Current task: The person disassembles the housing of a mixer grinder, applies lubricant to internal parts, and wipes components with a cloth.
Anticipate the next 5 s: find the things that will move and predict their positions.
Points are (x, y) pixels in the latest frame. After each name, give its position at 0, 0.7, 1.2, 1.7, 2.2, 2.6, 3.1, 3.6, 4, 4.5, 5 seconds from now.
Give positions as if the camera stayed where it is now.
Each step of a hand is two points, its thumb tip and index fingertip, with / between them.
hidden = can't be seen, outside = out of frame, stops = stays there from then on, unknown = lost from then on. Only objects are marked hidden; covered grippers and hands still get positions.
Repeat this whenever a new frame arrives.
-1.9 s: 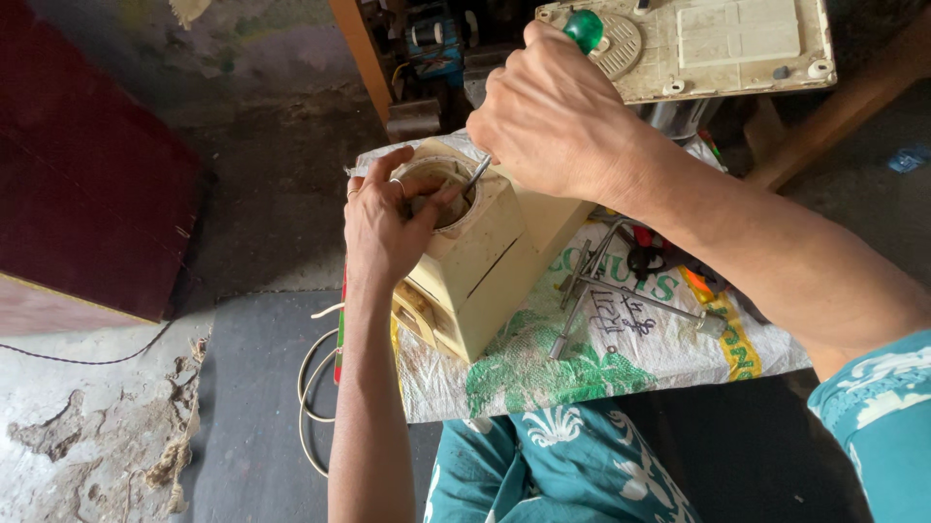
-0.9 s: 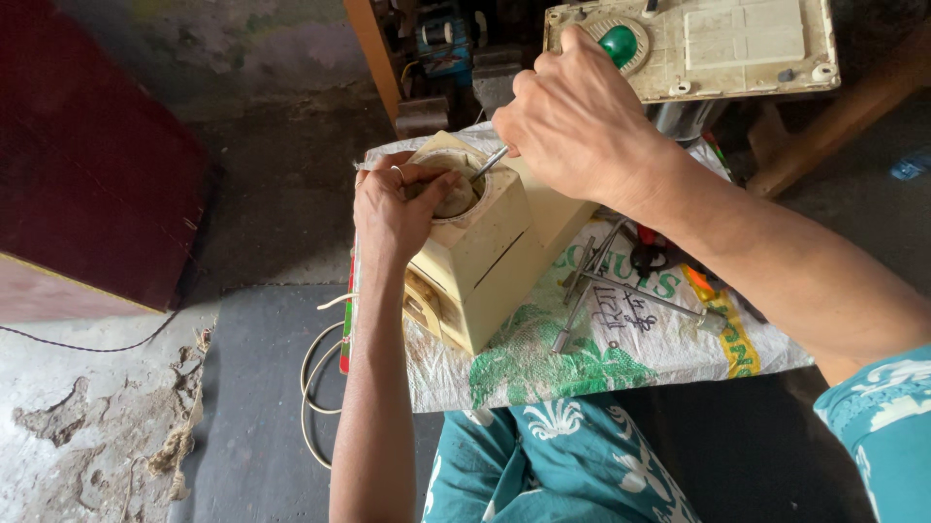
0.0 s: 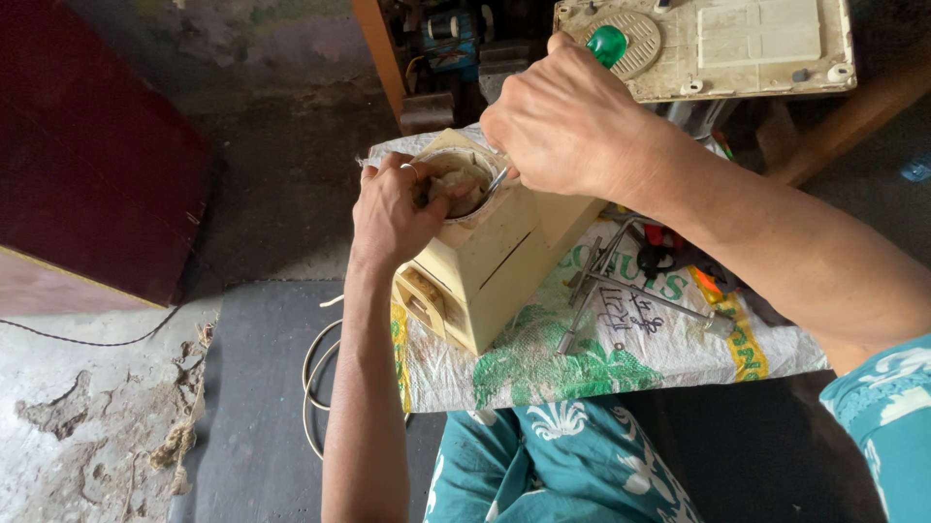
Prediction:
green-handled screwdriver: (541, 123) (554, 152) (560, 90) (538, 88) (538, 94) (538, 88) (549, 81) (526, 90) (540, 94) (558, 105) (671, 162)
small white plastic coupler: (458, 186) (459, 183) (456, 190) (444, 196) (450, 191) (454, 190) (446, 193) (448, 193) (453, 188) (450, 192) (421, 144)
left hand: (451, 196)/(437, 169) (450, 188)/(432, 177) (454, 195)/(438, 170) (435, 186)/(417, 174) (456, 208)/(447, 170) (462, 208)/(437, 176) (440, 217)/(456, 171) (454, 205)/(409, 167) (468, 211)/(438, 181) (448, 221)/(448, 176) (435, 158)/(430, 123)
right hand: (534, 133)/(541, 148) (538, 155)/(552, 172) (531, 102)/(563, 127) (518, 102)/(536, 118) (502, 117)/(528, 123) (512, 127)/(532, 123) (519, 115)/(536, 107) (506, 111)/(516, 122) (508, 131)/(525, 125) (530, 115)/(544, 121) (621, 165)/(642, 162)

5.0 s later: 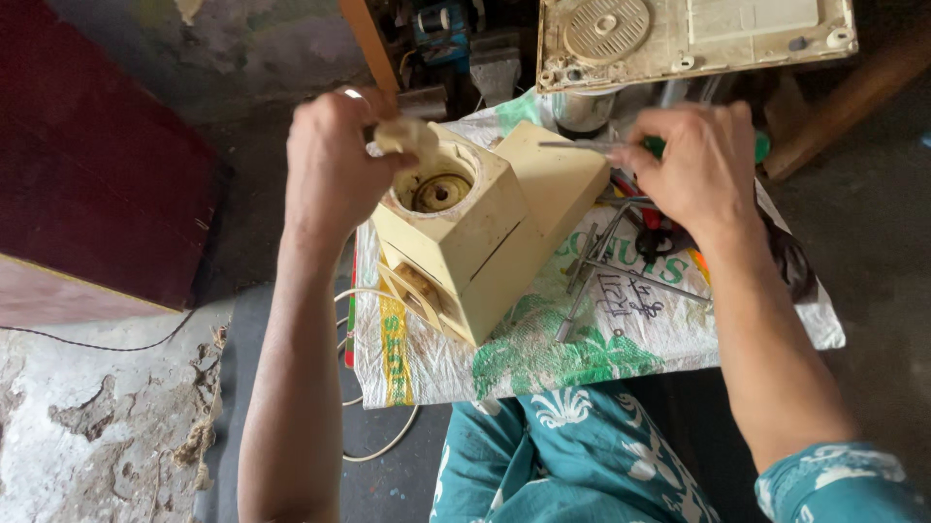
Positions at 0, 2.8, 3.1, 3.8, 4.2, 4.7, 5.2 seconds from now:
green-handled screwdriver: (655, 147) (636, 266) stops
small white plastic coupler: (406, 138) hidden hidden (653, 37) stops
left hand: (418, 152)/(411, 117) (584, 282)/(575, 252) (583, 282)/(574, 252) (570, 285)/(572, 263) (581, 286)/(582, 250) (428, 168)/(429, 172) (419, 174)/(420, 173)

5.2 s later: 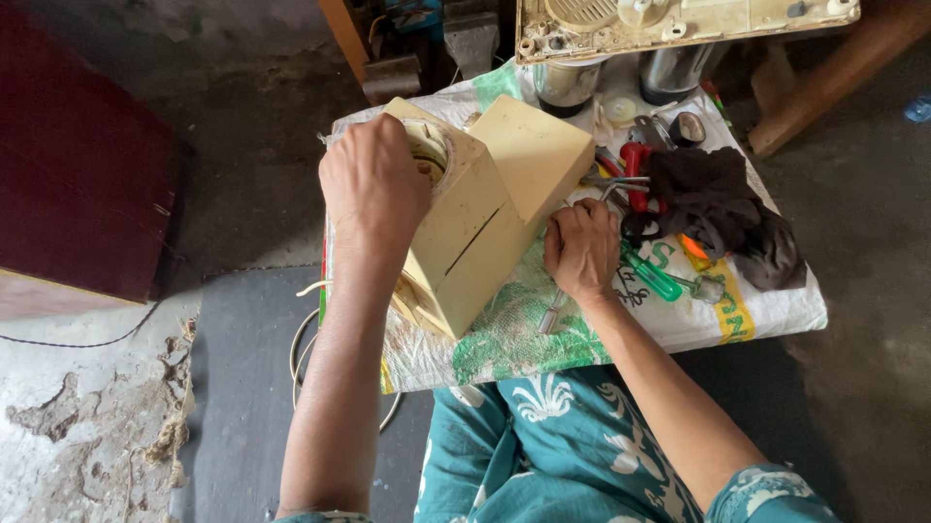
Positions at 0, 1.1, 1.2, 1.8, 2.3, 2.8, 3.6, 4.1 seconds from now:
cream mixer grinder housing: (458, 211) (430, 225) (432, 224) (451, 221) stops
left hand: (391, 161)/(393, 160) (369, 95)/(373, 86) (365, 101)/(366, 83) (351, 123)/(357, 99) stops
right hand: (551, 223)/(556, 220) (456, 142)/(439, 138) (453, 150)/(445, 149) (439, 154)/(439, 153) (445, 156)/(436, 149) (445, 160)/(437, 152) (452, 152)/(440, 152) (442, 153)/(435, 151)

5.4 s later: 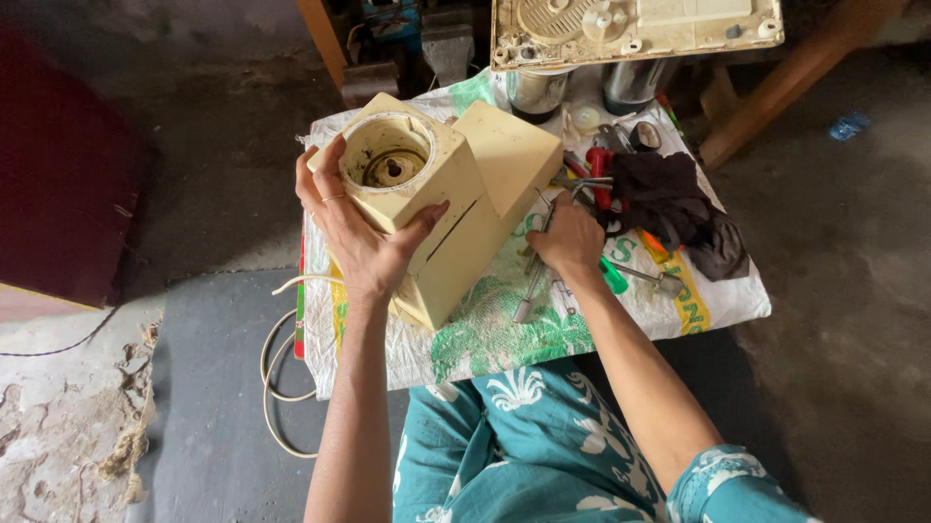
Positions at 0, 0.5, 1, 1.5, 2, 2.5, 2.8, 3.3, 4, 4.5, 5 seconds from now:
green-handled screwdriver: (599, 261) (635, 194) (617, 205) (617, 205) (617, 205) (617, 205) (617, 205) hidden hidden hidden hidden
cream mixer grinder housing: (438, 203) (439, 201) (437, 203) (455, 185) (461, 176) (456, 175) (459, 174) (447, 178) (447, 177) (466, 173) (455, 170)
small white plastic coupler: (604, 22) (604, 22) (604, 22) (604, 22) (604, 22) (604, 22) (591, 62) (596, 124) (634, 250) (617, 246) (617, 246)
cream vented base plate: (636, 22) (636, 22) (636, 22) (636, 22) (636, 22) (624, 30) (629, 36) (629, 111) (627, 225) (618, 210) (618, 210)
steel T-handle socket wrench: (544, 257) (590, 155) (591, 127) stops
left hand: (440, 208)/(331, 137) (437, 210)/(340, 139) (432, 224)/(273, 144) (468, 241)/(339, 138) (462, 243)/(343, 120) (453, 245)/(365, 121) (452, 241)/(382, 134) (442, 236)/(378, 136) (436, 235)/(372, 141) (465, 254)/(398, 164) (474, 276)/(361, 130)
right hand: (532, 236)/(560, 204) (582, 171)/(592, 153) (542, 173)/(566, 142) (510, 210)/(549, 159) (506, 208)/(552, 156) (633, 77)/(650, 81) (646, 60)/(636, 69) (640, 156)/(644, 150) (673, 225)/(665, 220) (601, 168)/(611, 145) (457, 192)/(441, 179)

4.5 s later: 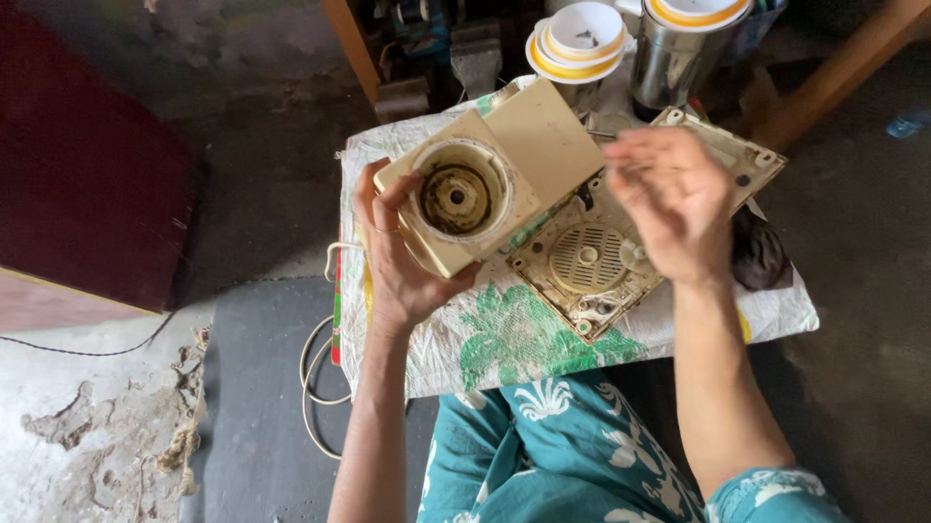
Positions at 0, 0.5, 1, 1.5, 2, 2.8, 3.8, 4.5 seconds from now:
cream mixer grinder housing: (480, 177) (467, 173) (467, 174) (469, 177) (469, 173) (445, 182) stops
left hand: (478, 258)/(410, 171) (487, 281)/(372, 138) (485, 229)/(376, 104) (479, 227)/(387, 107) (471, 238)/(415, 121) (469, 228)/(399, 125) (466, 225)/(390, 113) (467, 226)/(392, 115)
right hand: (615, 170)/(627, 146) (469, 197)/(453, 184) (462, 194)/(451, 179) (460, 192)/(452, 163) (456, 189)/(456, 168) (446, 189)/(455, 176) (449, 184)/(434, 165) (446, 182)/(446, 170)

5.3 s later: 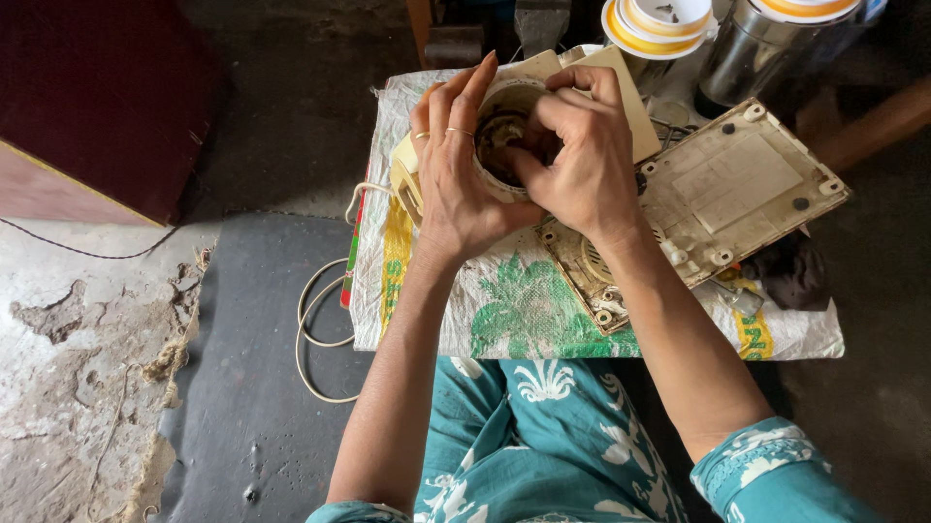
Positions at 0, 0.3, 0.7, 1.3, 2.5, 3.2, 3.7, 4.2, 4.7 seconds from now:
left hand: (535, 195)/(492, 57) (540, 194)/(491, 55) (535, 190)/(461, 54) (542, 196)/(459, 45) (557, 198)/(475, 53) (558, 202)/(478, 60) (553, 204)/(477, 59) (549, 202)/(476, 63) (558, 197)/(478, 62)
right hand: (524, 146)/(530, 132) (530, 148)/(529, 119) (522, 134)/(537, 143) (541, 143)/(520, 138) (571, 147)/(545, 170) (570, 146)/(535, 173) (605, 119)/(568, 141) (570, 178)/(574, 179) (563, 189)/(565, 191)

